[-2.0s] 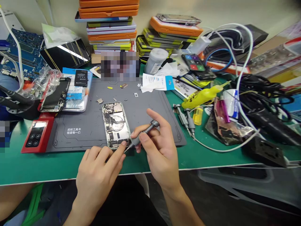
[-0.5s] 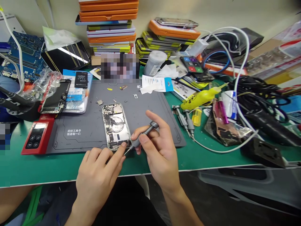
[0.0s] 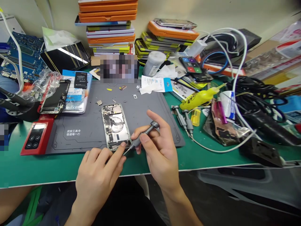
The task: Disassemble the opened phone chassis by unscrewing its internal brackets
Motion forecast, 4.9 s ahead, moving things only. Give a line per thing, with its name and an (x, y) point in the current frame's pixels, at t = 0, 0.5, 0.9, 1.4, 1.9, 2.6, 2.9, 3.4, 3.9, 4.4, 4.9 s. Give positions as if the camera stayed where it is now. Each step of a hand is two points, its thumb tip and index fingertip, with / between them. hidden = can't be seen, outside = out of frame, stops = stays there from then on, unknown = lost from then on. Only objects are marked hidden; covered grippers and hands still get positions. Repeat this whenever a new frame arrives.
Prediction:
gray precision screwdriver: (142, 136) (162, 139) (140, 136) (138, 135) (134, 143) (132, 142) (132, 142) (133, 142) (134, 142) (134, 142) (137, 141)
left hand: (119, 156)/(123, 144) (113, 152)/(112, 137) (111, 151)/(112, 138) (111, 152)/(112, 139) (115, 152)/(115, 139) stops
right hand: (144, 132)/(147, 113) (144, 139)/(181, 121) (128, 141)/(141, 126) (127, 140)/(139, 124) (128, 148)/(141, 129) (126, 148)/(141, 130) (127, 148)/(140, 130) (127, 148)/(142, 129) (130, 148)/(143, 131) (129, 148)/(142, 130) (132, 143)/(142, 128)

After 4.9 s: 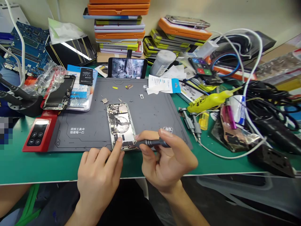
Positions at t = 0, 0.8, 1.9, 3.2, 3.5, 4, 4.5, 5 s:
gray precision screwdriver: (149, 143) (141, 141) (143, 139) (142, 144) (145, 139) (146, 136) stops
right hand: (141, 145)/(158, 130) (139, 147)/(153, 131) (142, 146)/(152, 126) (148, 145)/(158, 134) (136, 143)/(160, 127) (139, 141)/(155, 118) (138, 141)/(152, 117) (138, 142)/(153, 118)

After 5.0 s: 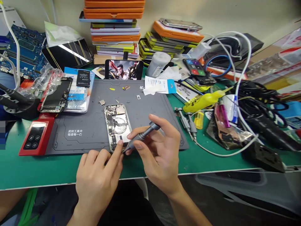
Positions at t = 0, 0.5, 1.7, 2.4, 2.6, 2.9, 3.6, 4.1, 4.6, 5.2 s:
right hand: (136, 143)/(149, 119) (136, 143)/(149, 120) (139, 143)/(155, 119) (139, 145)/(151, 119) (140, 145)/(153, 120) (140, 144)/(152, 119) (140, 145)/(152, 120) (140, 144)/(151, 119) (138, 145)/(157, 128) (137, 146)/(150, 130)

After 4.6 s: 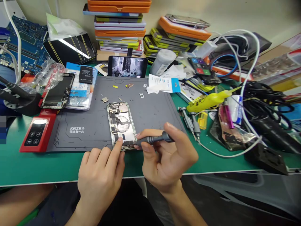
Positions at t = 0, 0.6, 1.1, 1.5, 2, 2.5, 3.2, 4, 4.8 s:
gray precision screwdriver: (150, 139) (147, 140) (143, 143) (143, 143) (144, 144) (172, 123) (160, 120) stops
small square metal component: (105, 100) (105, 100) (105, 100) (105, 100) (105, 100) (105, 100) (105, 100) (106, 99) (105, 109)
left hand: (121, 152)/(121, 139) (120, 152)/(122, 139) (120, 152)/(121, 139) (120, 153)/(122, 139) (119, 155)/(121, 139) (118, 154)/(121, 144) (107, 149)/(103, 138) (104, 102)/(100, 99) (103, 117)/(99, 108)
right hand: (143, 143)/(166, 126) (141, 144)/(158, 128) (145, 146)/(156, 134) (148, 145)/(155, 132) (145, 146)/(148, 133) (170, 120)/(186, 93) (154, 120)/(150, 107) stops

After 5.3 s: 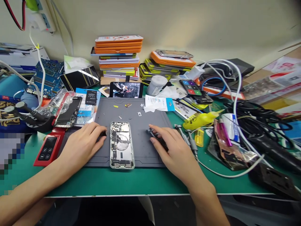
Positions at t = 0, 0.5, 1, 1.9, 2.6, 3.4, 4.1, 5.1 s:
small square metal component: (103, 133) (106, 144) (106, 144) (102, 144) (102, 143) (106, 145) (109, 147) hidden
left hand: (103, 136)/(104, 131) (111, 151)/(105, 140) (109, 148)/(105, 141) (104, 147)/(105, 145) (108, 150)/(105, 144) (105, 146)/(107, 142) (108, 149)/(109, 147) (117, 158)/(117, 156)

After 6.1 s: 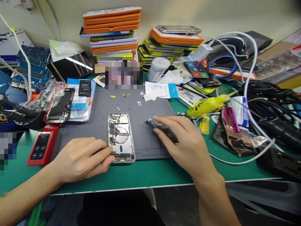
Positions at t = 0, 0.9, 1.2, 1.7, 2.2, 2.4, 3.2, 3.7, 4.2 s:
gray precision screwdriver: (160, 129) (137, 135) (137, 135) (137, 135) (137, 135) (137, 135) (142, 144) (163, 125) (127, 102)
left hand: (110, 156)/(112, 152) (111, 155)/(110, 154) (111, 155)/(108, 156) (111, 156)/(108, 157) (112, 156)/(108, 158) (111, 156)/(107, 158) (109, 158)/(109, 155) (120, 164)/(111, 150) (123, 171)/(109, 153)
right hand: (159, 128)/(154, 118) (123, 148)/(118, 148) (123, 148)/(118, 147) (123, 147)/(117, 146) (123, 147)/(117, 147) (124, 147)/(116, 147) (139, 142)/(135, 134) (162, 128)/(162, 123) (125, 103)/(126, 92)

